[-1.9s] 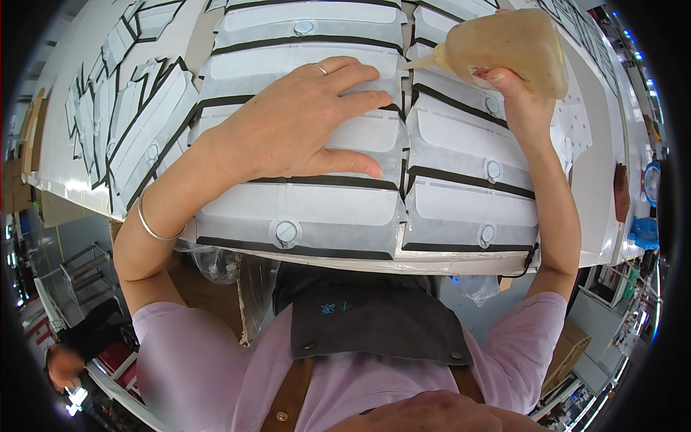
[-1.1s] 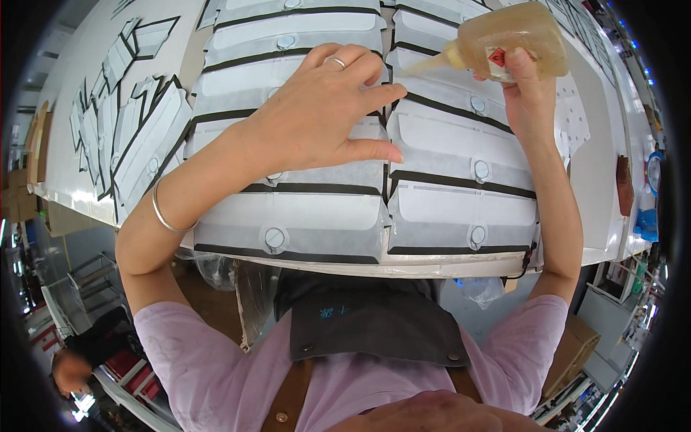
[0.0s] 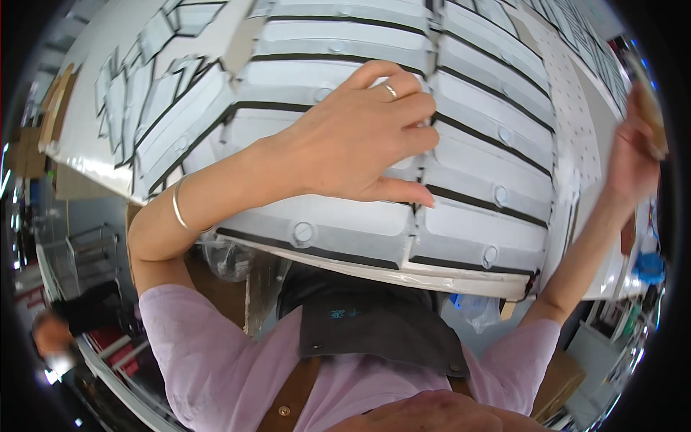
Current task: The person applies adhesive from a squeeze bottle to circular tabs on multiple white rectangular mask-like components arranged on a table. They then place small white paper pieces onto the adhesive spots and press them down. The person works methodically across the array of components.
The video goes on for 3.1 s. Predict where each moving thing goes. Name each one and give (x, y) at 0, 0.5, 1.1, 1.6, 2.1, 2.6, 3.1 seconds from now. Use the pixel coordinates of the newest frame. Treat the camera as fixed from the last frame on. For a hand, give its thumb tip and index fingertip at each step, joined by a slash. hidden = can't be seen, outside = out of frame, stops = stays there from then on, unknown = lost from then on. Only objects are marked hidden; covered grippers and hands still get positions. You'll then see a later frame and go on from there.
translucent yellowish glue squeeze bottle: (559, 60) (575, 41) (536, 35) (514, 37) (534, 45) (590, 14) hidden
left hand: (420, 201)/(428, 138) (409, 102)/(399, 62) (401, 110)/(403, 66) (403, 119)/(408, 66) (403, 117)/(410, 65) (417, 60)/(414, 25) (411, 63)/(413, 26)

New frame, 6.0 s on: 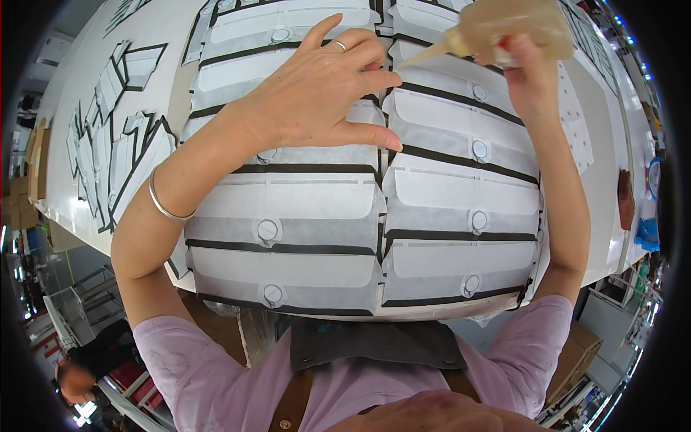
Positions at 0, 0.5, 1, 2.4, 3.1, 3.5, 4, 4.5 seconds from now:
translucent yellowish glue squeeze bottle: (513, 29) hidden (490, 4) hidden (207, 268) (217, 261) (217, 258) hidden
left hand: (386, 152)/(390, 84) (364, 42)/(361, 18) (405, 81)/(399, 36) (171, 220)/(153, 188) (259, 314)/(229, 278) (269, 316)/(234, 276) stops

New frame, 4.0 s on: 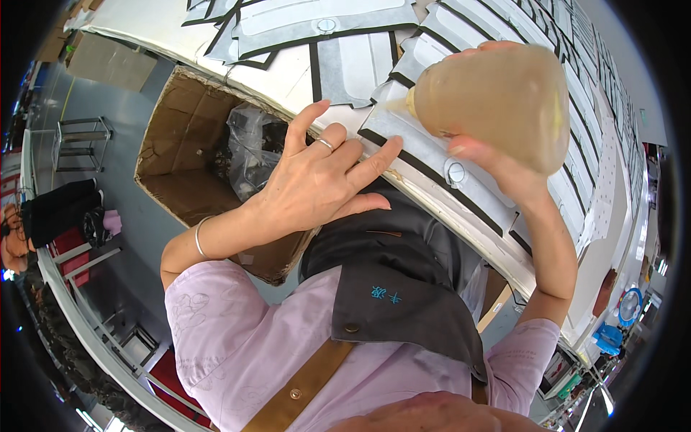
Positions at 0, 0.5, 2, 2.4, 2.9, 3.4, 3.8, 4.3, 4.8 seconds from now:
translucent yellowish glue squeeze bottle: (491, 104) hidden hidden (516, 16) (514, 13) hidden outside outside hidden
left hand: (380, 205)/(398, 142) (397, 207)/(411, 136) (443, 196)/(469, 114) (466, 139)/(477, 66) (464, 145)/(478, 71) (479, 127)/(490, 55) (485, 89)/(484, 34) (483, 91)/(483, 36) (489, 82)/(488, 32)

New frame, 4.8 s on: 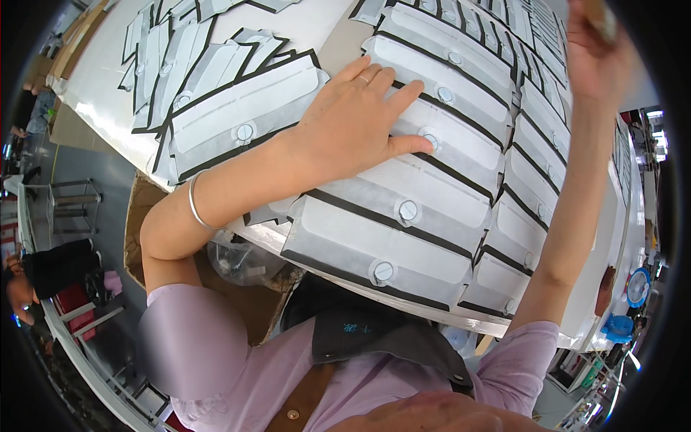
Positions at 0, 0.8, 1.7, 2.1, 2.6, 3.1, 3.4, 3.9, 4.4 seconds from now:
translucent yellowish glue squeeze bottle: (600, 19) (462, 2) (589, 235) (590, 306) (580, 297) (574, 307) (584, 294) (616, 292) (634, 282)
left hand: (423, 149)/(418, 86) (433, 105)/(420, 52) (424, 88)/(414, 40) (505, 282)/(540, 247) (489, 333)/(525, 296) (485, 335)/(523, 302) (484, 336)/(522, 303) (503, 326)/(536, 293) (516, 287)/(541, 257)

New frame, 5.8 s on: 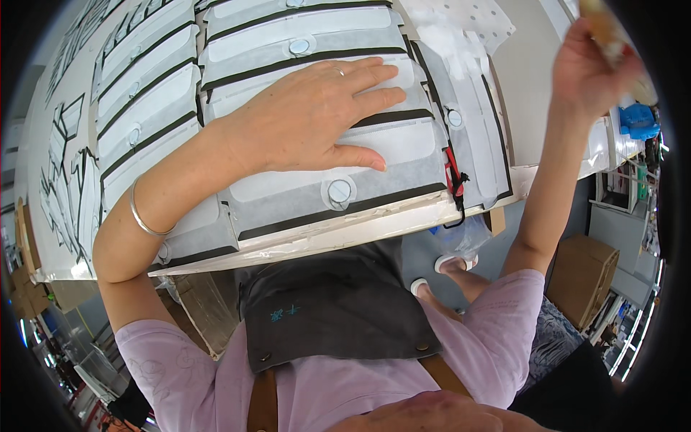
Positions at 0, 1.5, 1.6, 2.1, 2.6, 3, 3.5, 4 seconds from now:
translucent yellowish glue squeeze bottle: (605, 30) hidden hidden outside outside outside outside outside
left hand: (374, 164)/(394, 92) (369, 98)/(374, 43) (372, 90)/(376, 39) (371, 47)/(363, 2) unknown

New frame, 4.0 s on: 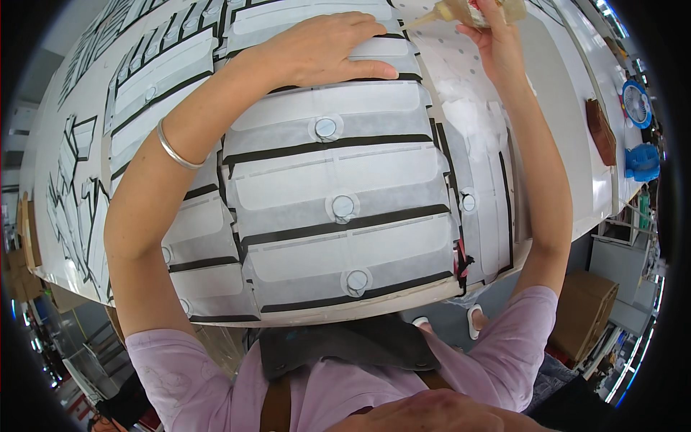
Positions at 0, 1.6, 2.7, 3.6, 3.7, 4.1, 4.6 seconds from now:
translucent yellowish glue squeeze bottle: (486, 10) (467, 51) (432, 76) stops
bunch of small white paper strips: hidden hidden (211, 305) (293, 326) (296, 325) (296, 328) (227, 317)
single small white paper strip: hidden hidden (314, 281) (283, 261) (284, 260) (281, 253) (276, 261)
left hand: (392, 75)/(378, 30) (454, 115)/(452, 100) (220, 309)/(218, 300) (273, 318)/(263, 320) (275, 317)/(263, 320) (273, 317)/(266, 323) (221, 310)/(217, 312)
right hand: outside (534, 109)/(537, 79) (303, 284)/(306, 277) (268, 254)/(279, 253) (271, 254)/(280, 250) (300, 266)/(275, 258) (328, 282)/(284, 274)

